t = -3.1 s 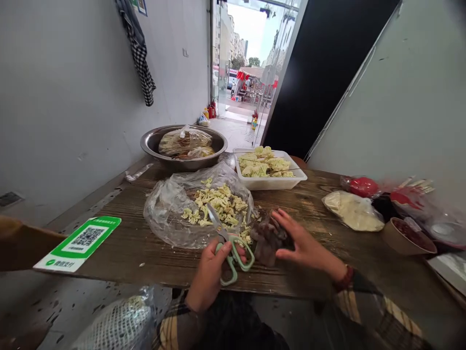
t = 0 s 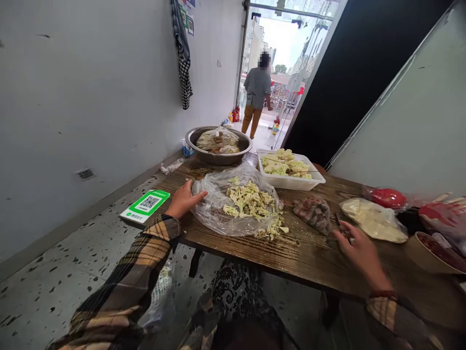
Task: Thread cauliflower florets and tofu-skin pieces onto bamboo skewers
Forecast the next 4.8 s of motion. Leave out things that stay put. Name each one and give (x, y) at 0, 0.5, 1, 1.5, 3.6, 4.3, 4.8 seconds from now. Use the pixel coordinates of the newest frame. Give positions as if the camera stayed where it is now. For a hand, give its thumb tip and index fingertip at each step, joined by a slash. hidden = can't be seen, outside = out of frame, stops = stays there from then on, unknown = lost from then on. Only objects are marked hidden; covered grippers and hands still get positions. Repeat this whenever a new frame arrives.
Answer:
green-handled scissors: (344, 231) (350, 241) stops
brown-red cleaning rag: (314, 212) (314, 212) (314, 212) (314, 212) (306, 216) (281, 222) (262, 209)
clear plastic bag of cauliflower scraps: (234, 201) (232, 203) (225, 207) (230, 204) (192, 325) (206, 288) (213, 280)
pile of cauliflower crumbs: (274, 230) (274, 230) (274, 230) (274, 230) (274, 230) (266, 232) (246, 229)
right hand: (335, 233)/(338, 223) (273, 202)/(272, 197) (266, 186)/(265, 184) (244, 182)/(247, 176) (305, 217)/(308, 210) (283, 225)/(286, 217) (269, 214)/(270, 203)

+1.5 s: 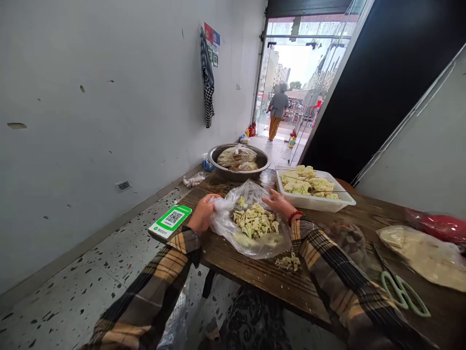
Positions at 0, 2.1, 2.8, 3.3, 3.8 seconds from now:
brown-red cleaning rag: (349, 240) (336, 242) (305, 248) (285, 233) (302, 217)
clear plastic bag of cauliflower scraps: (249, 222) outside (218, 323) (225, 310) (222, 305)
pile of cauliflower crumbs: (288, 262) (288, 262) (288, 260) (266, 253) (266, 253)
left hand: (219, 207)/(221, 198) outside/(172, 346) (191, 309)/(206, 299) (204, 288)/(219, 281) (208, 282)/(216, 275)
right hand: (263, 199)/(267, 193) (334, 244)/(337, 236) (308, 252)/(312, 242) (293, 240)/(294, 227) (297, 223)/(305, 218)

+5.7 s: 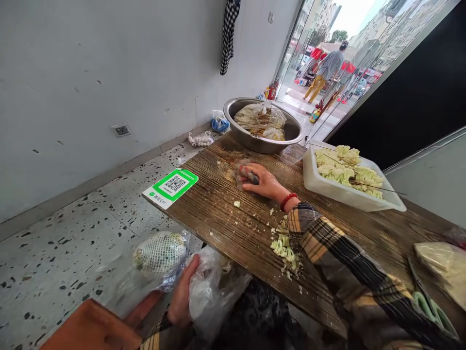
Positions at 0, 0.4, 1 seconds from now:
brown-red cleaning rag: (245, 175) (289, 200) (348, 254)
clear plastic bag of cauliflower scraps: (216, 290) (222, 289) (224, 300)
left hand: (203, 256)/(211, 249) (204, 263)/(218, 258) (204, 270)/(219, 275)
right hand: (244, 186)/(241, 170) (300, 217)/(295, 201) (270, 324)/(256, 295)

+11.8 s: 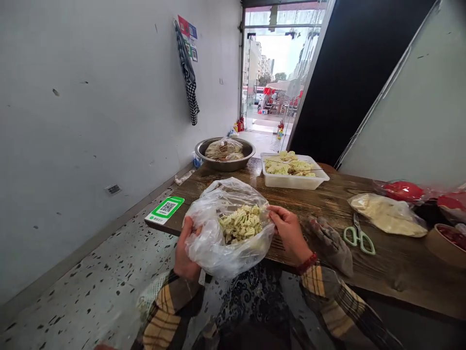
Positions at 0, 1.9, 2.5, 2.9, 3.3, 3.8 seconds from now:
brown-red cleaning rag: (330, 243) (317, 206) (279, 218) (281, 218) stops
clear plastic bag of cauliflower scraps: (231, 228) hidden (219, 214) (223, 219) (225, 238) (211, 259)
right hand: (267, 212)/(263, 210) (324, 210)/(319, 198) (277, 220)/(269, 209) (255, 209)/(256, 194) (234, 225)/(230, 213) (217, 234)/(224, 217)

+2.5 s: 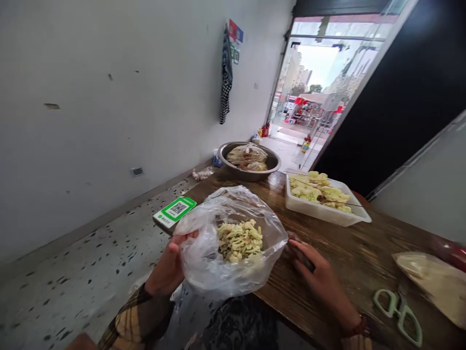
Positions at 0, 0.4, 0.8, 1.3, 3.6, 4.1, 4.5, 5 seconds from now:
brown-red cleaning rag: (299, 253) (301, 252) (303, 252) (303, 252) (303, 252) (303, 252) (303, 252) (287, 237)
clear plastic bag of cauliflower scraps: (233, 241) (236, 245) (234, 275) (213, 309) hidden hidden hidden hidden
left hand: (178, 245)/(198, 231) (204, 260)/(201, 236) (242, 289)/(230, 230) (210, 296)/(199, 248) (199, 254)/(202, 258) (218, 274)/(219, 279) unknown
right hand: (298, 259)/(290, 241) (275, 241)/(278, 219) (249, 262)/(245, 241) (227, 276)/(238, 247) unknown

